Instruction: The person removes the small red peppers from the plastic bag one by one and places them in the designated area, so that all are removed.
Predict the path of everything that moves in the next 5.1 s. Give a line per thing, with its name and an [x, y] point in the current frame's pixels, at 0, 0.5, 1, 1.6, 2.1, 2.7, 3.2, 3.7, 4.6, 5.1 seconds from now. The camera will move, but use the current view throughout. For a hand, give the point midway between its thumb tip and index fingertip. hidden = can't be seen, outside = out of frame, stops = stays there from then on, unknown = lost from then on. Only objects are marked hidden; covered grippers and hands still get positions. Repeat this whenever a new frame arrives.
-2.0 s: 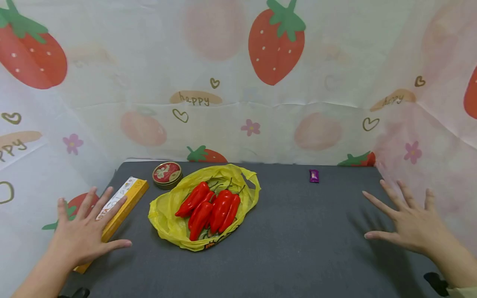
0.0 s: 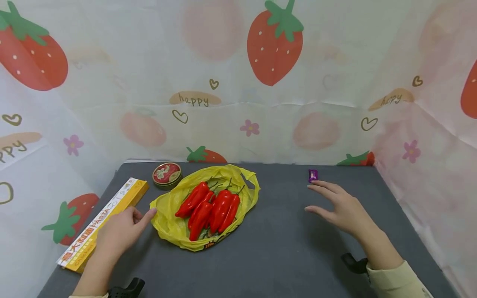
small red pepper: [220, 210] [220, 210] [220, 210] [220, 210] [220, 210] [218, 210] [221, 204] [239, 201] [284, 201] [320, 205]
left hand: [153, 213] [165, 206] [168, 198] [167, 199] [168, 201] [167, 201] stops
right hand: [301, 196] [278, 200] [256, 196] [235, 187] [225, 180] [220, 184] [224, 179] [241, 180] [288, 183] [315, 183]

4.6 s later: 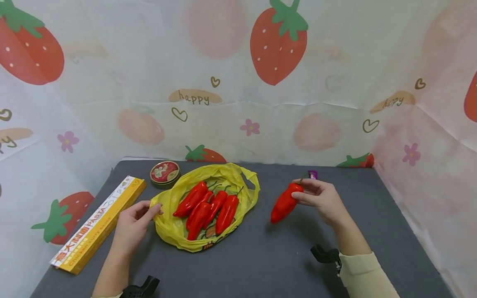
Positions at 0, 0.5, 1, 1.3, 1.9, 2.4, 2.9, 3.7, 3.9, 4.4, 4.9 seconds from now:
small red pepper: [285, 203] [322, 208] [348, 212] [360, 217] [365, 224] stops
right hand: [288, 184] [316, 185] [338, 189] [346, 194] [346, 200] [345, 201] [349, 197] [331, 171] [317, 169] [285, 171] [257, 179]

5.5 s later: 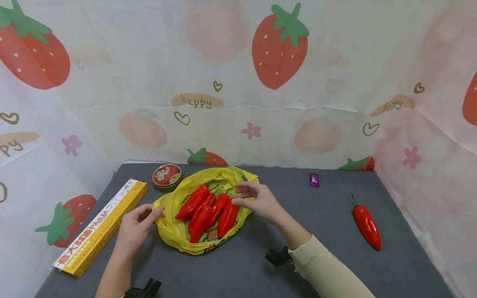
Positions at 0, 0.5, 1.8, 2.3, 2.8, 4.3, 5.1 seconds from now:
small red pepper: [200, 223] [200, 223] [213, 219] [242, 215] [256, 216] [336, 212] [352, 222]
right hand: [232, 190] [216, 194] [220, 188] [233, 182] [252, 192] [319, 191] [336, 204]

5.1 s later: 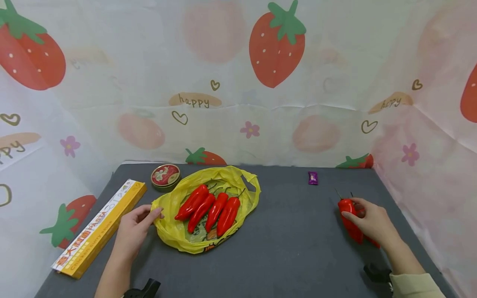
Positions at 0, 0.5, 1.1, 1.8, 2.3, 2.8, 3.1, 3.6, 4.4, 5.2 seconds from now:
right hand: [335, 203] [338, 207] [338, 208] [333, 197] [300, 189] [261, 191] [248, 191] [234, 196] [229, 204] [234, 201]

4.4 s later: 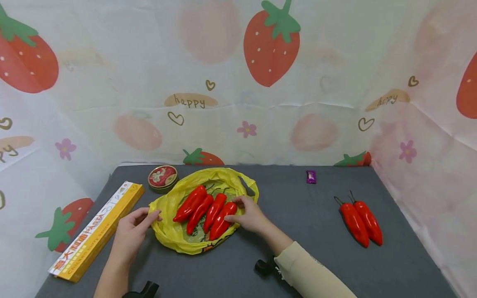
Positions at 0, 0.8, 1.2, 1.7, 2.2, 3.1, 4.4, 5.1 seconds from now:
small red pepper: [223, 220] [221, 222] [219, 225] [217, 227] [238, 213] [288, 220] [335, 221] [342, 226]
right hand: [227, 205] [232, 201] [231, 205] [227, 212] [242, 191] [274, 197] [321, 201] [328, 208]

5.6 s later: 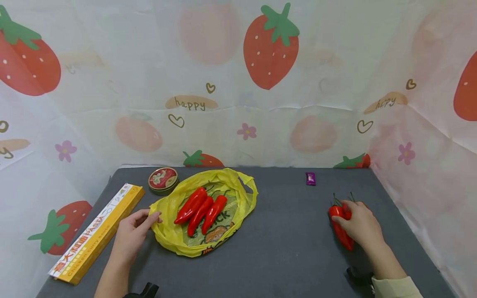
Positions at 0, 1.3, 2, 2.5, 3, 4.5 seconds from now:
small red pepper: [214, 214] [214, 214] [214, 214] [214, 214] [213, 214] [230, 210]
right hand: [326, 206] [274, 190] [236, 191] [221, 194] [215, 197] [228, 187]

